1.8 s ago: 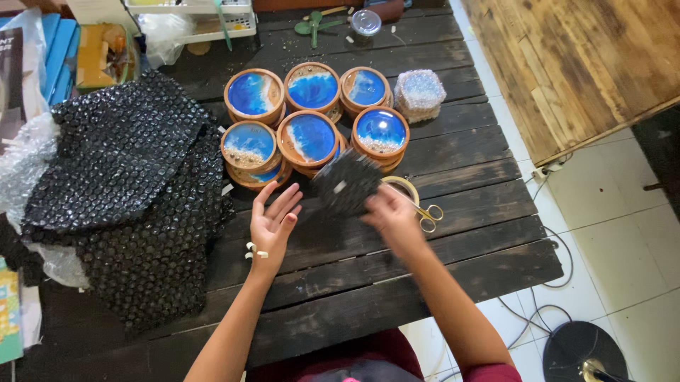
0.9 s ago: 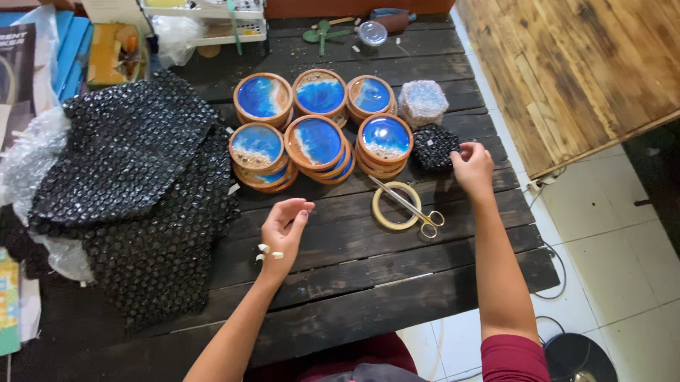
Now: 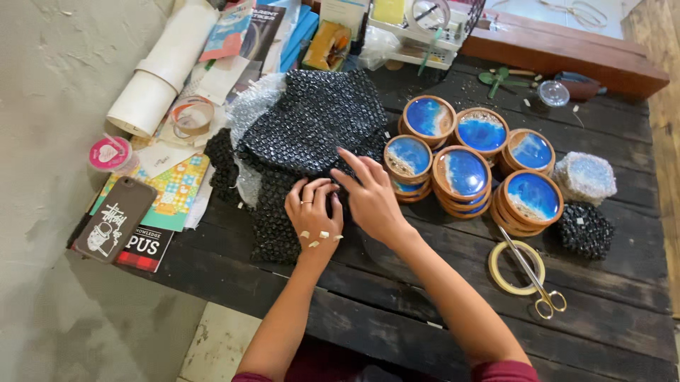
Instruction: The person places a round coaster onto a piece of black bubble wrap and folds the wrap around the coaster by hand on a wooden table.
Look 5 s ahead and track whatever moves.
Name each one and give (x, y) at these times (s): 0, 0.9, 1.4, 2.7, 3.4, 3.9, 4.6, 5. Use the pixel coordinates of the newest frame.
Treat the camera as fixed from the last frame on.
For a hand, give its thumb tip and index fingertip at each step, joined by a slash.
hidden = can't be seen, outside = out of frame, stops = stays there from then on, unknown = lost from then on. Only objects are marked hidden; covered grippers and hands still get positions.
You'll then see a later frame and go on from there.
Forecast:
black bubble wrap sheet: (305, 133) (458, 170) (439, 258) (446, 267) (457, 273) (457, 275) (457, 280) (451, 274)
small piece of masking tape: (324, 235) (342, 255) (335, 286) (347, 280) (361, 285) (363, 287) (362, 291) (355, 282)
left hand: (333, 196)/(333, 191) (389, 225)/(347, 179) (371, 260)/(365, 247) (366, 249)/(363, 235) (386, 249)/(390, 245) (388, 252)/(392, 253) (390, 257)/(391, 261) (377, 250)/(381, 249)
right hand: (347, 186)/(333, 171) (476, 192)/(483, 182) (489, 285)/(522, 274) (406, 264)/(395, 248) (401, 245)/(396, 245) (399, 245)/(400, 246) (418, 230)/(415, 231) (438, 228)/(436, 227)

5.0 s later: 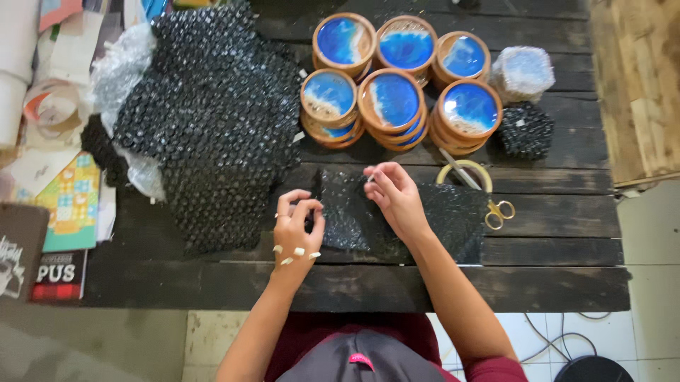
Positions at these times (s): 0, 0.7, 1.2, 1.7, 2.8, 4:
black bubble wrap sheet: (397, 218) (391, 216) (387, 211) (386, 213) (378, 210) (374, 193)
round wooden coaster with blue resin: (462, 56) (462, 56) (462, 56) (460, 55) (420, 189) (401, 189)
small piece of masking tape: (300, 251) (291, 253) (289, 252) (298, 251) (329, 264) (336, 233)
left hand: (317, 212)/(319, 210) (312, 212)/(316, 209) (306, 205)/(313, 205) (315, 211)/(310, 198) (362, 224)/(362, 206) (368, 215)/(355, 177)
right hand: (377, 173)/(375, 172) (564, 210)/(568, 208) (514, 164)/(511, 159) (446, 61)/(466, 36) (429, 192)/(446, 158) (409, 197)/(429, 170)

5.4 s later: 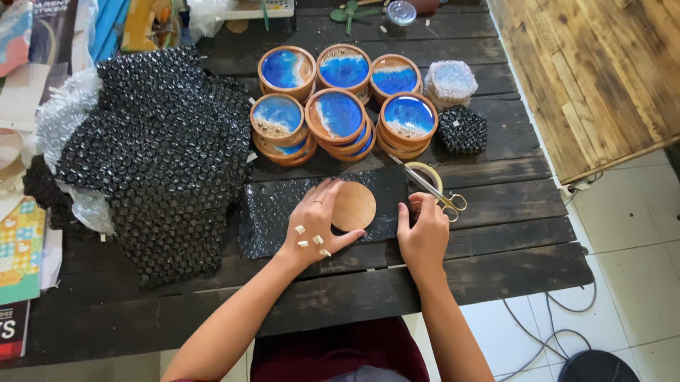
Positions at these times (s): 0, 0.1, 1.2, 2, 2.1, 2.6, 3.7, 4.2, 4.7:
round wooden coaster with blue resin: (351, 206) (350, 206) (351, 209) (327, 212) (326, 212) hidden hidden hidden hidden
small piece of masking tape: (318, 240) (318, 239) (317, 239) (291, 234) (290, 232) (311, 230) (307, 227) (298, 225) (296, 227)
left hand: (363, 233)/(342, 181) (363, 232)/(342, 181) (361, 234)/(343, 190) (347, 251)/(341, 193) (346, 239)/(336, 197) (344, 208)/(330, 197) (331, 211)/(318, 196) (322, 207)/(321, 200) (325, 210)/(327, 199)
right hand: (401, 206)/(412, 201) (401, 207)/(412, 201) (386, 205)/(402, 194) (340, 231)/(338, 220) (346, 230)/(337, 221) (354, 233)/(340, 229) (374, 213)/(375, 194) (366, 217)/(368, 198) (366, 219)/(366, 201)

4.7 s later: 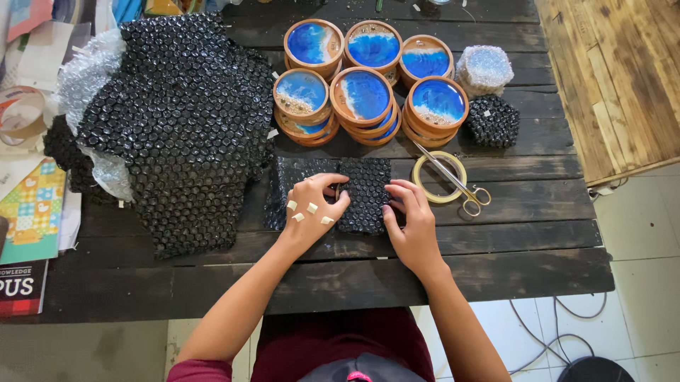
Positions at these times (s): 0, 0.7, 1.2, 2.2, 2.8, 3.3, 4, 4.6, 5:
black bubble wrap sheet: (351, 194) (346, 194) (348, 194) (348, 190) (338, 191) (335, 188) (361, 190) (369, 191) (369, 190)
small piece of masking tape: (312, 208) (314, 206) (308, 207) (300, 199) (295, 203) (258, 202) (326, 197) (334, 196) (347, 203)
left hand: (344, 193)/(346, 182) (337, 190)/(343, 179) (342, 193)/(340, 174) (343, 188)/(330, 167) (325, 184)/(320, 166) (294, 179)/(295, 162) (371, 174)/(355, 157) (386, 183)/(370, 164) (376, 186)/(380, 173)
right hand: (386, 205)/(388, 187) (392, 201)/(394, 183) (382, 208)/(379, 195) (369, 220)/(370, 186) (349, 196)/(344, 189) (356, 191)/(345, 188) (368, 202)/(375, 204) (398, 184)/(399, 171) (395, 173)/(402, 163)

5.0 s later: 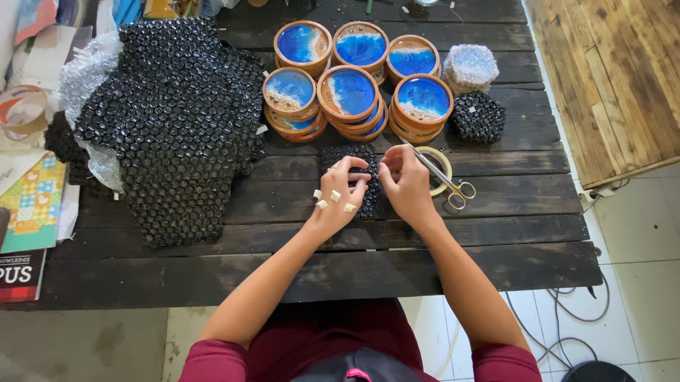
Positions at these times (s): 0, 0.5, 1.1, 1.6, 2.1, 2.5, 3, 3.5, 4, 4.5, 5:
black bubble wrap sheet: (356, 183) (356, 180) (361, 172) (359, 170) (359, 170) (360, 168) (359, 165) (343, 159) (341, 161) (355, 163) (352, 162)
small piece of masking tape: (335, 195) (332, 200) (309, 199) (324, 220) (314, 218) (350, 222) (381, 178) (376, 177) (371, 175) (367, 174) (361, 172)
left hand: (362, 179)/(366, 166) (364, 181)/(366, 169) (366, 178)/(360, 163) (354, 183)/(352, 172) (357, 184)/(351, 174) (352, 181)/(352, 173) (363, 188)/(364, 184) (358, 181)/(350, 178) (359, 181)/(353, 185) (363, 185)/(344, 189) (363, 179)/(340, 189)
right hand: (381, 167)/(388, 156) (374, 173)/(386, 154) (371, 167)/(394, 148) (373, 164)/(396, 148) (317, 217)/(324, 216) (364, 212)/(367, 220) (381, 180)/(388, 181) (366, 169)/(370, 180) (366, 172)/(368, 184) (375, 175)/(373, 186) (375, 174)/(372, 184)

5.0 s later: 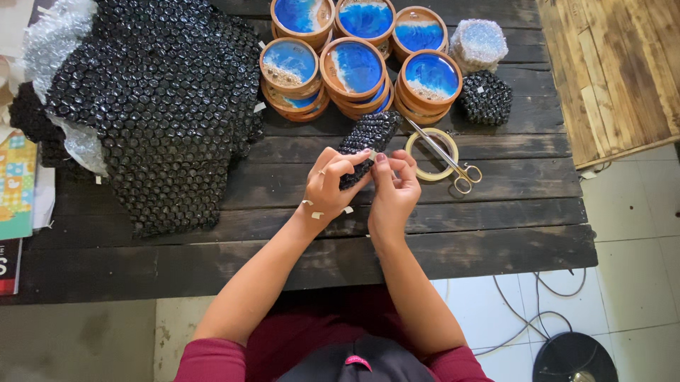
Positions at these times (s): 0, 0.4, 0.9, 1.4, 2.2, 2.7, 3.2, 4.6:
black bubble wrap sheet: (367, 144) (364, 144) (360, 146) (371, 149) (356, 140) (355, 145) (356, 160) (355, 165)
left hand: (378, 163)/(354, 173) (374, 164)/(349, 178) (368, 161)/(336, 171) (377, 171)/(361, 176) (341, 153)/(334, 136) (343, 152)/(343, 142) (337, 150)/(318, 141) (344, 152)/(337, 137)
right hand: (385, 156)/(381, 168) (381, 157)/(382, 161) (379, 158)/(383, 154) (384, 151)/(383, 148) (378, 154)/(383, 135) (369, 161)/(375, 149) (381, 143)/(391, 138) (377, 152)/(386, 134)

